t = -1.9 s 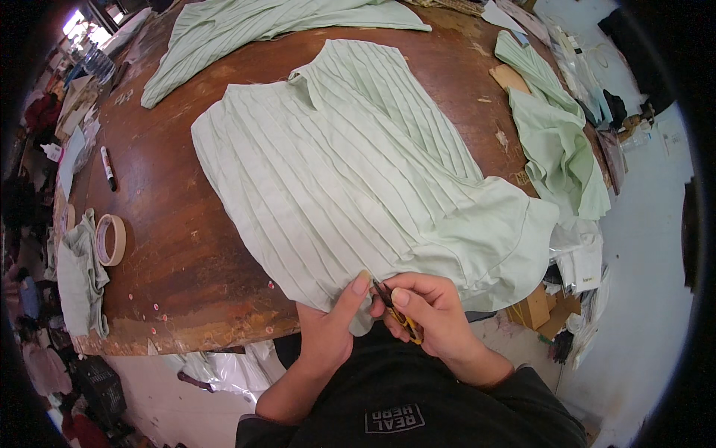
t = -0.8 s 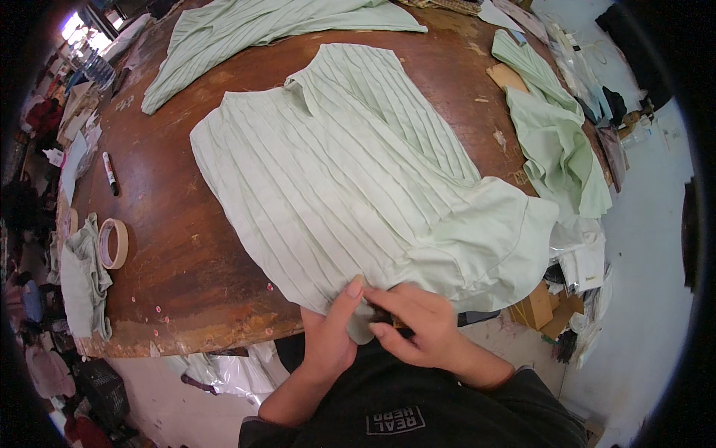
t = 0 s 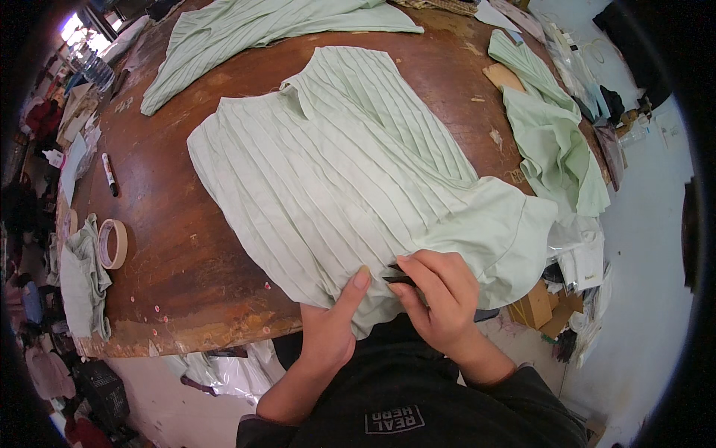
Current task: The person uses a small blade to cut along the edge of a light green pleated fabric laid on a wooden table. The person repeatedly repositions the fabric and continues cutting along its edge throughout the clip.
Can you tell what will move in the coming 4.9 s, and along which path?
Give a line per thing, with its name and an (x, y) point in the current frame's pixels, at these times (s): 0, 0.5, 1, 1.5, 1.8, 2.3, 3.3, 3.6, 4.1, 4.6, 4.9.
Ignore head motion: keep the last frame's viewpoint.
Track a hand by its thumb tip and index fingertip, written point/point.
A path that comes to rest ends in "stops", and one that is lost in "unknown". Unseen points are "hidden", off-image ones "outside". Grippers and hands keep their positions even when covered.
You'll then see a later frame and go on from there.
yellow-handled thread snips: (403, 279) (400, 282) (386, 282) (398, 306) (405, 320) (404, 315) (411, 321) (414, 322) (412, 286) (417, 287) (407, 285)
right hand: (395, 285)/(404, 258) (390, 289)/(398, 263) (389, 289)/(394, 271) (404, 314)/(395, 295) (400, 299)/(379, 302) (400, 295)/(381, 300) (375, 324)/(373, 290) (388, 333)/(388, 300) (402, 294)/(409, 266) (406, 293)/(418, 269) (398, 294)/(409, 266)

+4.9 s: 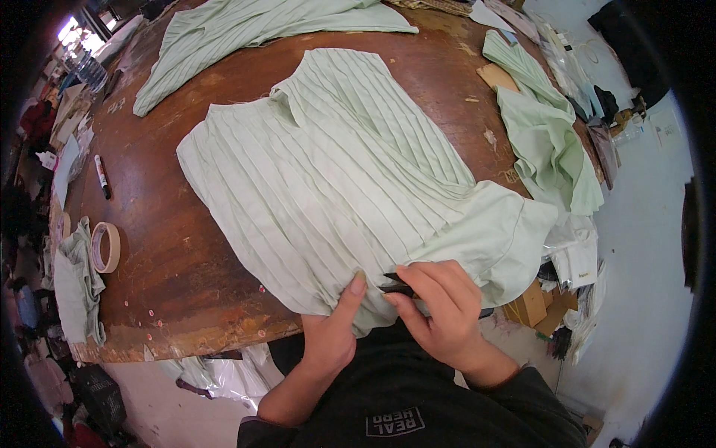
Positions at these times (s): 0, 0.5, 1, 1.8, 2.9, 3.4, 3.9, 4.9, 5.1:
yellow-handled thread snips: (403, 287) (387, 287) (390, 286) (408, 318) (405, 311) (386, 313) (417, 305) (397, 277) (393, 279)
right hand: (394, 296)/(405, 267) (390, 295)/(397, 275) (394, 293)/(403, 274) (401, 305)/(384, 294) (396, 297)/(385, 295) (379, 316)/(375, 282) (403, 313)/(411, 285) (396, 284)/(398, 263) (393, 286)/(396, 266)

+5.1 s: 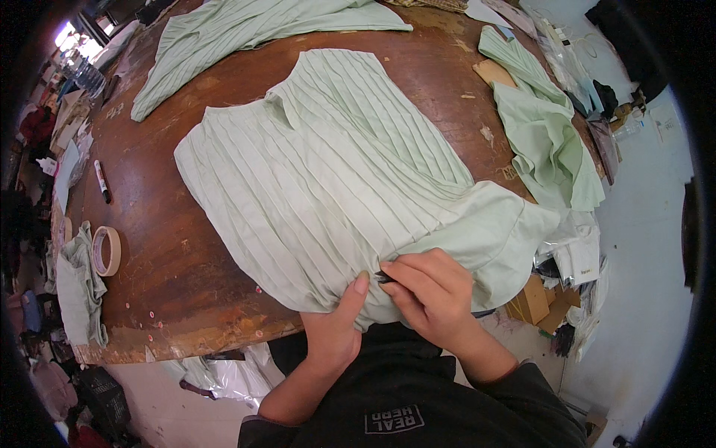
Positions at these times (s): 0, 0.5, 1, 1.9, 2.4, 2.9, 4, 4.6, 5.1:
yellow-handled thread snips: (387, 278) (387, 276) (415, 323) (411, 308) (408, 309) (391, 312) (406, 279) (401, 279) (400, 283)
left hand: (362, 279)/(319, 243) (368, 280)/(325, 245) (365, 285)/(326, 248) (369, 283)/(335, 252) (370, 285)/(333, 252) (359, 281)/(335, 254) (373, 280)/(338, 243) (373, 285)/(341, 247) (372, 290)/(347, 251)
right hand: (388, 285)/(389, 265) (390, 284)/(390, 266) (401, 307)/(388, 292) (403, 290)/(387, 293) (395, 290)/(386, 295) (380, 322)/(375, 286) (395, 287)/(405, 262) (397, 287)/(404, 268) (398, 292)/(402, 272)

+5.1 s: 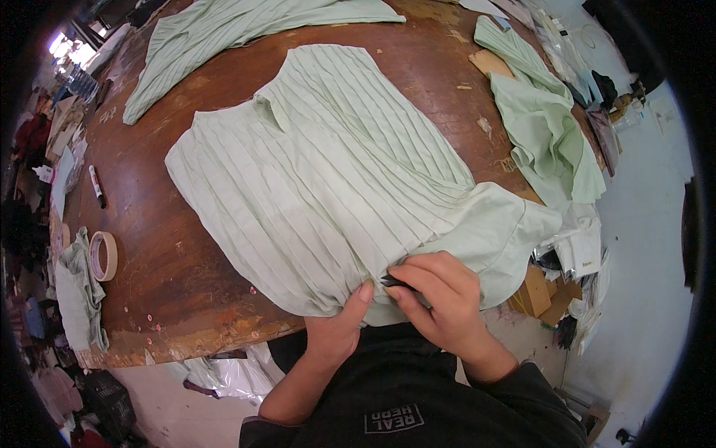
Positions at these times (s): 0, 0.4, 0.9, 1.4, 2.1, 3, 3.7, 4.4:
yellow-handled thread snips: (396, 281) (391, 282) (391, 285) (420, 299) (436, 283) (415, 283) (404, 281) (416, 284)
left hand: (368, 288)/(342, 249) (369, 288)/(345, 251) (369, 288)/(354, 261) (366, 289)/(348, 259) (367, 285)/(344, 257) (368, 270)/(335, 241) (371, 278)/(343, 249) (371, 285)/(342, 252)
right hand: (394, 291)/(398, 270) (392, 289)/(395, 271) (391, 291)/(394, 272) (391, 301)/(395, 276) (400, 292)/(414, 263) (394, 296)/(405, 268) (395, 286)/(398, 268) (401, 293)/(404, 270)

